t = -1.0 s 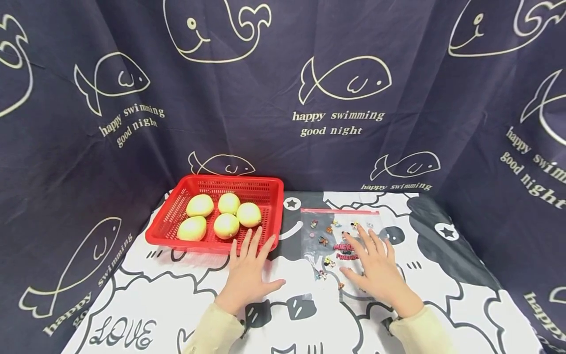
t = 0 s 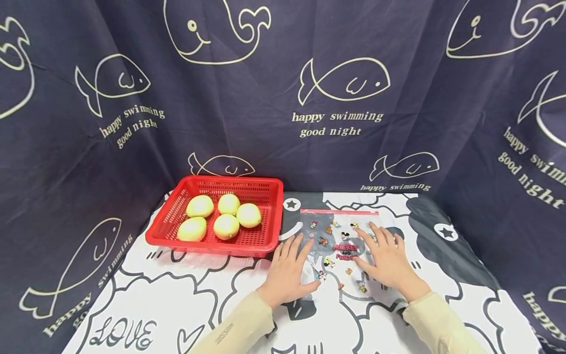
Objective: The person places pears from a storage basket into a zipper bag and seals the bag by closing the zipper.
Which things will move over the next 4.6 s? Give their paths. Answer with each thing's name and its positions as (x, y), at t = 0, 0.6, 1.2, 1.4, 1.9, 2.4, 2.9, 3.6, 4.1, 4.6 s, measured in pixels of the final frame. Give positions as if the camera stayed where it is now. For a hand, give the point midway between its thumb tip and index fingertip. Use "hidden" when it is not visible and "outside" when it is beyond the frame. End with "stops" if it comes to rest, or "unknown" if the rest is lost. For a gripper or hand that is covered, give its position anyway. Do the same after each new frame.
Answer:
left hand: (322, 262) (325, 251) (324, 246) (323, 247) (323, 250) (323, 248) (319, 241) (317, 234) (319, 234) (315, 229)
right hand: (362, 244) (368, 240) (372, 235) (375, 235) (375, 237) (380, 230) (385, 221) (390, 214) (395, 214) (399, 211)

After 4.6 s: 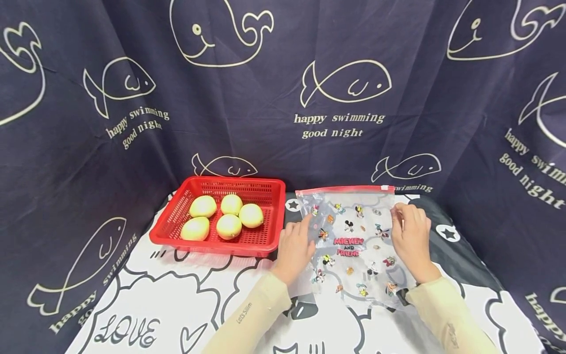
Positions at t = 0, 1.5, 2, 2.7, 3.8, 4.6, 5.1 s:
left hand: (317, 229) (316, 194) (325, 195) (326, 204) (326, 208) (327, 209) (329, 212)
right hand: (400, 211) (395, 217) (393, 222) (394, 221) (395, 200) (378, 207) (350, 219)

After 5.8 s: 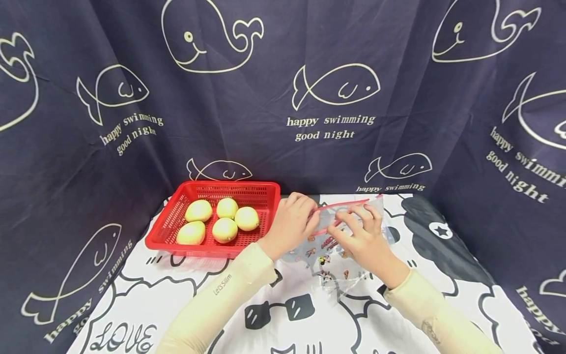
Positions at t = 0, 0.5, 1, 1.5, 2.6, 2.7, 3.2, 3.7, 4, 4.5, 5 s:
clear cartoon zipper bag with red zip: (332, 245) (329, 243) (328, 242) (333, 241) (338, 244) (338, 244) (339, 246) (340, 248) stops
left hand: (321, 211) (316, 209) (309, 208) (302, 208) (293, 219) (292, 220) (290, 225) (295, 228) (297, 230) (303, 234) (298, 234)
right hand: (340, 231) (343, 230) (351, 230) (361, 226) (367, 229) (367, 229) (369, 235) (367, 237) (361, 237) (353, 242) (355, 243)

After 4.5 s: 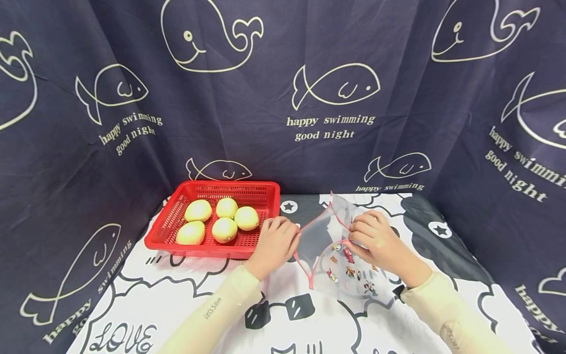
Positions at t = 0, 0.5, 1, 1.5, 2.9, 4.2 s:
left hand: (303, 234) (298, 234) (297, 235) (295, 233) (290, 234) (295, 238)

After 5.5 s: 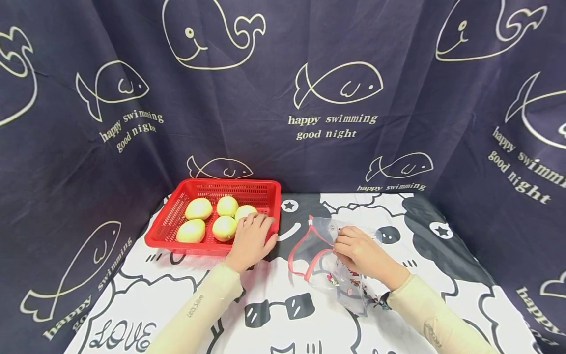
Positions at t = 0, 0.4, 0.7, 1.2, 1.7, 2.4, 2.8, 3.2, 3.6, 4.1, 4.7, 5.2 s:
left hand: (279, 228) (273, 221) (268, 218) (261, 215) (257, 216) (250, 216) (249, 215) (250, 215) (251, 218) (253, 219) (254, 219) (255, 214)

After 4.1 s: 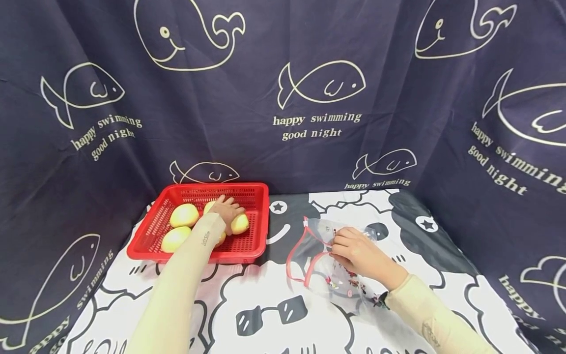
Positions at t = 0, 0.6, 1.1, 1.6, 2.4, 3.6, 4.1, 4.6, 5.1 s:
yellow pear: (239, 222) (240, 222) (240, 217) (243, 214) (243, 211) (259, 229) (271, 240) (282, 248) (288, 254)
left hand: (241, 223) (242, 223) (243, 218) (247, 216) (247, 212) (263, 228) (276, 240) (289, 247) (292, 255)

